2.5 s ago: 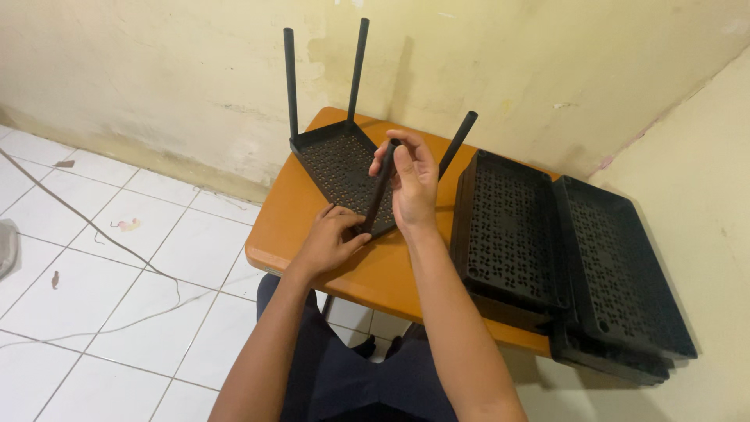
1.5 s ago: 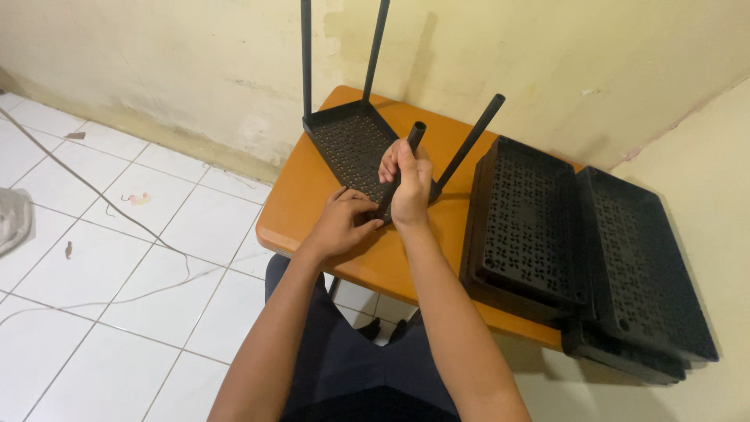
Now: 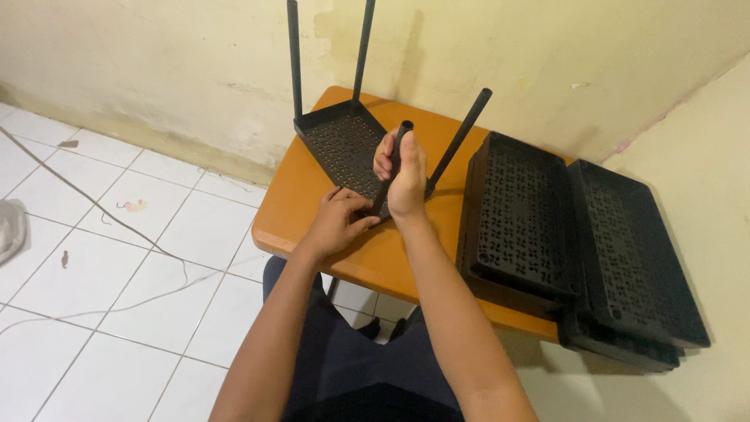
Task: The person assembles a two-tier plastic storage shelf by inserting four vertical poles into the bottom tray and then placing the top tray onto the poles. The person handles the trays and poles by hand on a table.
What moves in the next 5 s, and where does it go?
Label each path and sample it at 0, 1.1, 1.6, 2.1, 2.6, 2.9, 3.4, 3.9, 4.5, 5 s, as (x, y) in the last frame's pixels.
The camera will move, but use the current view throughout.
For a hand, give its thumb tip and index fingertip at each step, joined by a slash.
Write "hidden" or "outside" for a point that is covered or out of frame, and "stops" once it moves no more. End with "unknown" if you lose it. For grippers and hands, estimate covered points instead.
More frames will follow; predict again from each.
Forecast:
right hand: (414, 134)/(390, 151) (376, 148)/(383, 174) (367, 160)/(384, 190) (364, 169)/(372, 196) (365, 170)/(380, 196) (369, 170)/(371, 196) (364, 174)/(376, 200) (364, 177)/(370, 193) (376, 155)/(392, 185) (366, 170)/(374, 194)

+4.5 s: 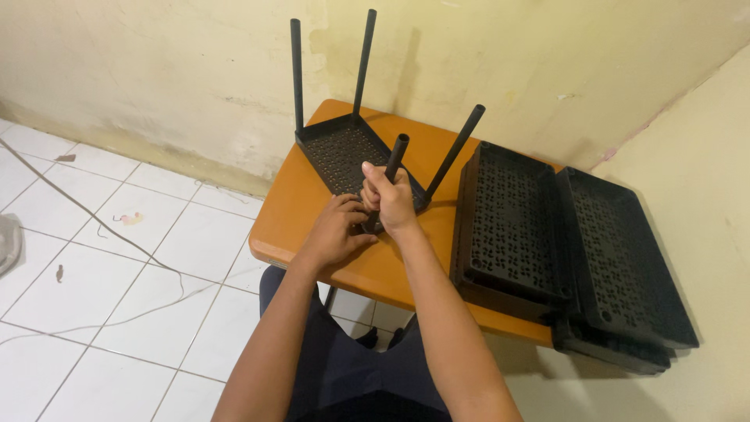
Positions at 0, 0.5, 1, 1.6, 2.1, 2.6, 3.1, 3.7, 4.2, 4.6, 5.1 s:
left hand: (374, 241)/(366, 223) (369, 239)/(368, 219) (371, 241)/(370, 222) (370, 240)/(366, 221) (370, 241)/(367, 221) (371, 241)/(367, 222) (370, 238)/(366, 218) (374, 240)/(364, 221) (374, 237)/(366, 220) (374, 237)/(366, 219) (368, 221)/(365, 217)
right hand: (368, 165)/(385, 194) (359, 180)/(368, 203) (364, 177)/(378, 204) (358, 182)/(370, 205) (360, 181)/(370, 206) (360, 180)/(376, 206) (361, 180)/(368, 191) (371, 156)/(383, 183) (366, 163)/(373, 181) (366, 162)/(373, 176) (423, 298)/(423, 279)

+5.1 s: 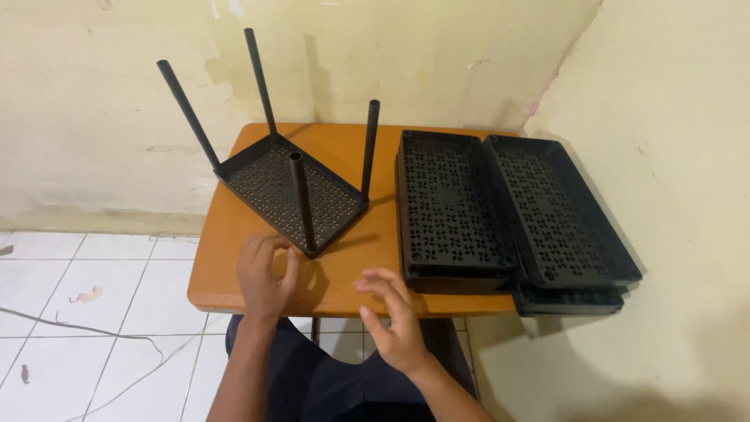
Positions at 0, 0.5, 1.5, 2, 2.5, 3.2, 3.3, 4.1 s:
black perforated tray with three fitted poles: (291, 193) (291, 193) (291, 193) (291, 193) (291, 193) (286, 194) (283, 196) (289, 219)
black plastic pole: (304, 205) (304, 205) (304, 205) (304, 205) (304, 205) (309, 212) (319, 215) hidden
black perforated plastic tray: (451, 202) (451, 201) (445, 186) (419, 152) (402, 128) (336, 122) (326, 122) (298, 163)
left hand: (291, 246)/(286, 243) (414, 231)/(398, 236) (400, 242)/(387, 247) (375, 248)/(360, 257) (333, 255)/(334, 254) (292, 257)/(289, 241) (300, 258)/(295, 245) (360, 235)/(365, 224)
right hand: (362, 309)/(357, 290) (464, 295)/(464, 278) (478, 302)/(467, 297) (457, 287)/(465, 259) (424, 261)/(424, 226) (409, 218)/(396, 190) (409, 209)/(390, 186) (427, 205)/(391, 186)

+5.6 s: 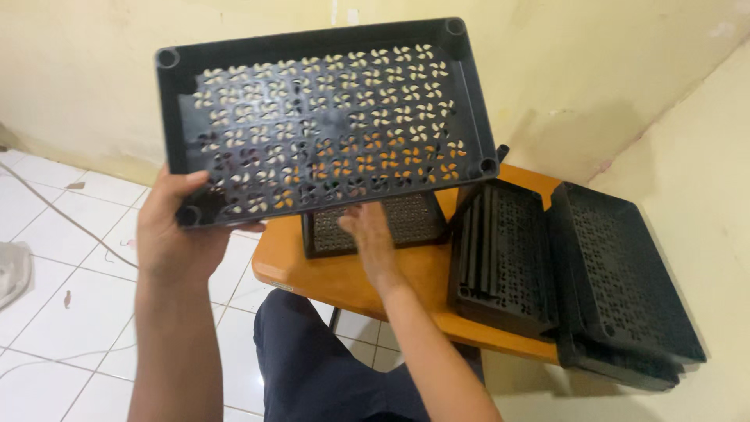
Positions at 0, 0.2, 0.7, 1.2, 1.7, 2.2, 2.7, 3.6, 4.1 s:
black plastic pole: (475, 197) (468, 199) (461, 174) (456, 153) (463, 140) stops
black perforated plastic tray: (328, 123) (359, 121) (367, 111) (378, 103) (387, 86) (387, 89) (382, 95) (391, 106) (391, 108)
left hand: (194, 173)/(226, 138) (235, 153)/(254, 115) (242, 129)/(270, 113) (282, 133)/(293, 115) (326, 134)/(317, 111) (341, 140)/(339, 118) (346, 141)/(378, 166) (356, 143)/(383, 175) (360, 143)/(381, 178)
right hand: (363, 206)/(358, 189) (295, 226)/(298, 228) (312, 236)/(321, 248) (344, 245)/(353, 223) (415, 139)/(401, 121) (414, 131)/(408, 117) (407, 132)/(404, 119) (415, 137)/(412, 126) (420, 143)/(410, 136)

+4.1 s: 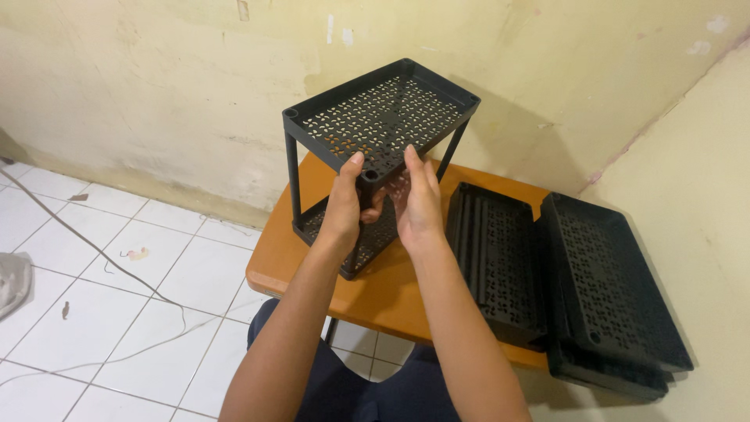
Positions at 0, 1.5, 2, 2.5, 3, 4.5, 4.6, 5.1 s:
left hand: (355, 153)/(375, 186) (358, 156)/(369, 184) (360, 157)/(370, 183) (356, 160)/(359, 147) (353, 156)/(357, 144) (348, 159)/(373, 166) stops
right hand: (412, 153)/(403, 147) (382, 164)/(355, 171) (377, 168)/(357, 163) (387, 166)/(358, 160) (380, 162)/(358, 154) (367, 165)/(356, 165) stops

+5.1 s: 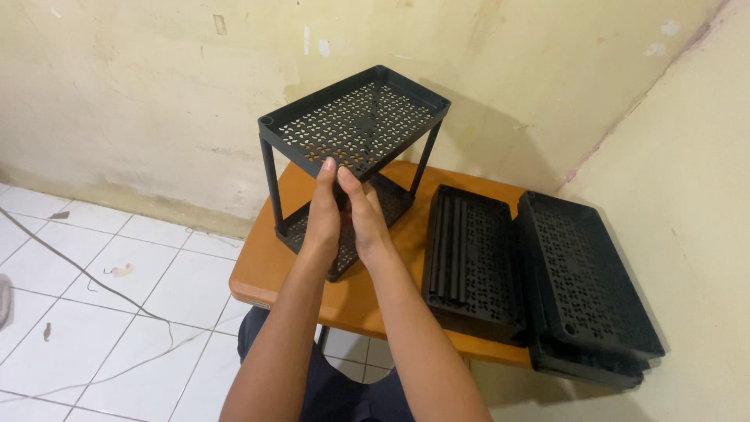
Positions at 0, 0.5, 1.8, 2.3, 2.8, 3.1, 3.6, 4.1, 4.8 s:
black perforated tray with three fitted poles: (345, 222) (345, 222) (351, 223) (346, 223) (344, 219) (344, 215) (340, 219) (335, 217) (328, 218)
black plastic pole: (425, 155) (425, 155) (430, 160) (425, 154) (407, 145) hidden hidden hidden hidden
black perforated plastic tray: (357, 122) (357, 127) (363, 130) (357, 127) (354, 122) (356, 117) (355, 120) (349, 122) (340, 121)
left hand: (326, 166)/(352, 173) (327, 169)/(352, 173) (282, 234)/(270, 216) (285, 229)/(283, 223) (292, 240)/(284, 238) (306, 248)/(295, 246) (328, 265)/(315, 257) (351, 270)/(335, 268) (354, 277)/(348, 260)
right hand: (346, 175)/(333, 172) (346, 177)/(333, 175) (330, 254)/(327, 255) (330, 253)/(328, 256) (348, 245)/(348, 252) (366, 234)/(366, 242) (390, 222)/(387, 228) (389, 227)/(414, 217) (388, 225)/(411, 212)

